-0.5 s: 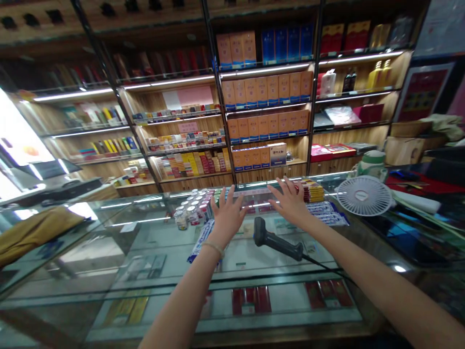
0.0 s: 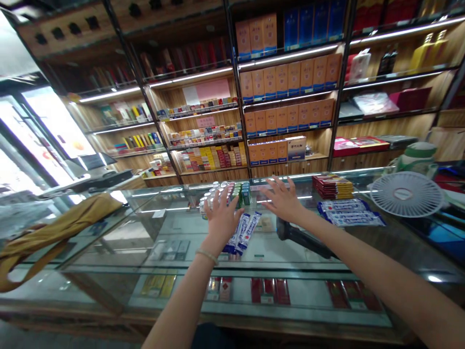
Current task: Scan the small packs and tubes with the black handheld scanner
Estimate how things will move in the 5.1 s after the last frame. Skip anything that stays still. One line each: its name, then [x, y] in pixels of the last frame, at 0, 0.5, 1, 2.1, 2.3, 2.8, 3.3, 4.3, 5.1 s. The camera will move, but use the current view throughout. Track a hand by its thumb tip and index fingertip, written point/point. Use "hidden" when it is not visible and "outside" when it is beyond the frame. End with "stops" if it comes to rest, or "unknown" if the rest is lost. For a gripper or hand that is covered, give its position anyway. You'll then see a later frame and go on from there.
long blue and white snack pack: [249, 231] [249, 231] [249, 231] [256, 213] [264, 204] [281, 191] [287, 188] [289, 192] [286, 193]
left hand: [241, 209]/[239, 198] [244, 231]/[239, 218] [250, 248]/[244, 238] [246, 224]/[245, 225] [252, 214]/[250, 214] [267, 196]/[264, 199] [270, 190]/[268, 193] [278, 200]/[275, 185] [277, 197]/[276, 196]
right hand: [262, 202]/[260, 189] [256, 219]/[250, 210] [258, 223]/[252, 219] [269, 202]/[269, 202] [278, 195]/[279, 197] [299, 185]/[299, 188] [304, 183]/[303, 185] [296, 195]/[298, 190] [297, 193]/[297, 194]

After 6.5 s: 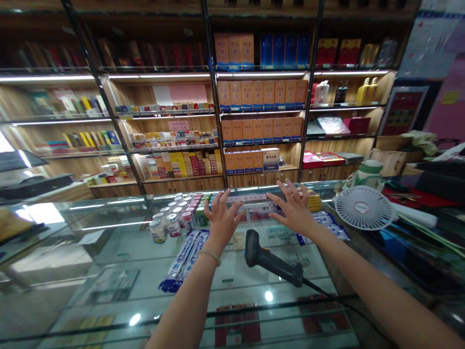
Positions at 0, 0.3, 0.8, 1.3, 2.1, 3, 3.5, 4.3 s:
black handheld barcode scanner: [271, 263] [271, 263] [271, 263] [270, 248] [288, 234] [267, 242] [260, 252] [267, 257]
right hand: [269, 214]/[268, 195] [266, 235]/[265, 214] [255, 271]/[265, 249] [268, 254]/[271, 243] [281, 244]/[283, 234] [263, 251]/[270, 237] [255, 263]/[262, 246] [262, 231]/[262, 212]

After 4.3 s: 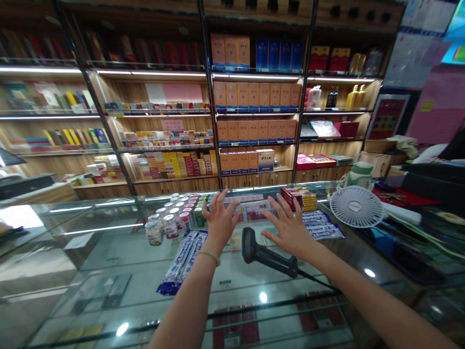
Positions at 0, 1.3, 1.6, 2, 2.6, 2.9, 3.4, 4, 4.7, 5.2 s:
long blue and white snack pack: [255, 206] [258, 209] [257, 210] [257, 209] [262, 204] [262, 203] [292, 198] [315, 211] [313, 213] [312, 212]
left hand: [240, 213]/[239, 205] [246, 213]/[243, 215] [249, 214]/[245, 216] [252, 217]/[248, 204] [244, 211]/[244, 204] [244, 211]/[244, 203] [273, 205]/[273, 200] [299, 217]/[296, 211] [300, 222]/[297, 216] [301, 224]/[298, 216]
right hand: [262, 231]/[262, 212] [269, 209]/[269, 205] [265, 212]/[264, 208] [266, 210]/[266, 204] [277, 207]/[278, 197] [279, 206]/[280, 197] [308, 198]/[306, 191] [330, 212]/[327, 206] [323, 218]/[320, 212] [323, 218]/[319, 212]

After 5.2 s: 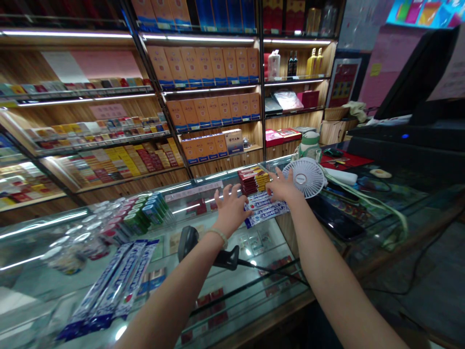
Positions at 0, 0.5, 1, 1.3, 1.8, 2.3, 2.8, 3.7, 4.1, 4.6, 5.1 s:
long blue and white snack pack: [99, 284] [99, 284] [99, 284] [99, 284] [99, 284] [99, 284] [99, 284] [100, 292] [105, 268] [146, 235] [188, 207]
left hand: [251, 212]/[247, 205] [251, 212]/[247, 204] [246, 207]/[245, 193] [242, 205]/[239, 187] [184, 229]/[180, 214] [100, 276]/[95, 257] [76, 318]/[60, 313] [77, 325]/[65, 328] [70, 306]/[66, 297] [119, 259]/[119, 251] [169, 221]/[168, 213]
right hand: [273, 201]/[270, 195] [273, 199]/[270, 194] [271, 196]/[267, 188] [266, 195]/[258, 179] [225, 196]/[219, 185] [162, 230]/[152, 217] [125, 266]/[106, 261] [128, 264]/[117, 260] [131, 253]/[128, 247] [167, 228]/[165, 219] [205, 206]/[204, 197]

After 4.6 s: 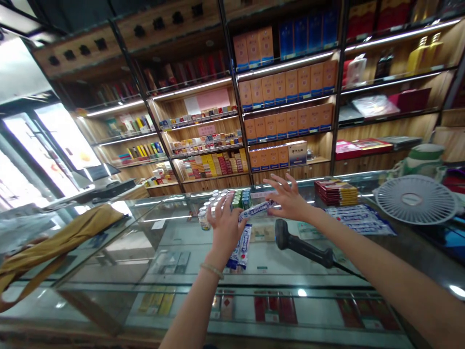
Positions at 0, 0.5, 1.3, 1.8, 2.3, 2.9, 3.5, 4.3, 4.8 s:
black handheld barcode scanner: [301, 247] [301, 247] [301, 247] [301, 247] [301, 247] [301, 247] [301, 247] [294, 238] [295, 235]
long blue and white snack pack: [256, 209] [283, 197] [290, 198] [289, 200] [290, 201] [289, 199] [286, 199] stops
left hand: [245, 219]/[243, 214] [271, 204]/[270, 198] [277, 200]/[277, 201] [281, 203]/[281, 201] [286, 207]/[285, 200] [276, 205]/[275, 199] [275, 206]/[273, 200] [272, 206]/[272, 200] [271, 206]/[270, 199]
right hand: [269, 208]/[268, 202] [297, 198]/[296, 191] [303, 197]/[301, 197] [298, 200]/[298, 199] [296, 201]/[297, 204] [298, 204]/[300, 195] [299, 203]/[297, 194] [288, 249]/[293, 229] [290, 241]/[295, 232]

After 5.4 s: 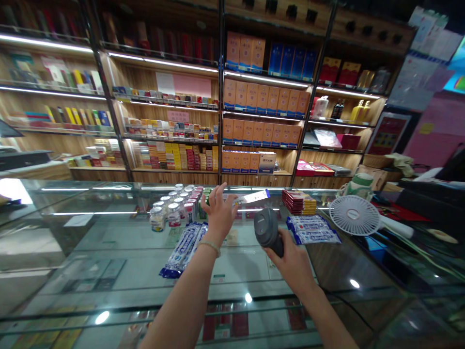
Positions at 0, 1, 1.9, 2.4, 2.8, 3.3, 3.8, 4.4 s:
black handheld barcode scanner: [271, 235] [262, 237] [268, 252] stops
long blue and white snack pack: [251, 198] [253, 198] [254, 199] [258, 202] [260, 208] [263, 208] stops
left hand: [238, 205]/[236, 199] [239, 206]/[238, 200] [239, 207]/[239, 200] [243, 209]/[243, 202] [249, 212]/[249, 205] [253, 210]/[251, 211] [256, 211]/[252, 213] [256, 213]/[254, 202]
right hand: [267, 245]/[272, 233] [258, 248]/[265, 234] [266, 229]/[266, 213] [271, 208]/[271, 198] [272, 210]/[270, 205] [275, 209]/[275, 207] [271, 213]/[271, 207] [277, 209]/[278, 204]

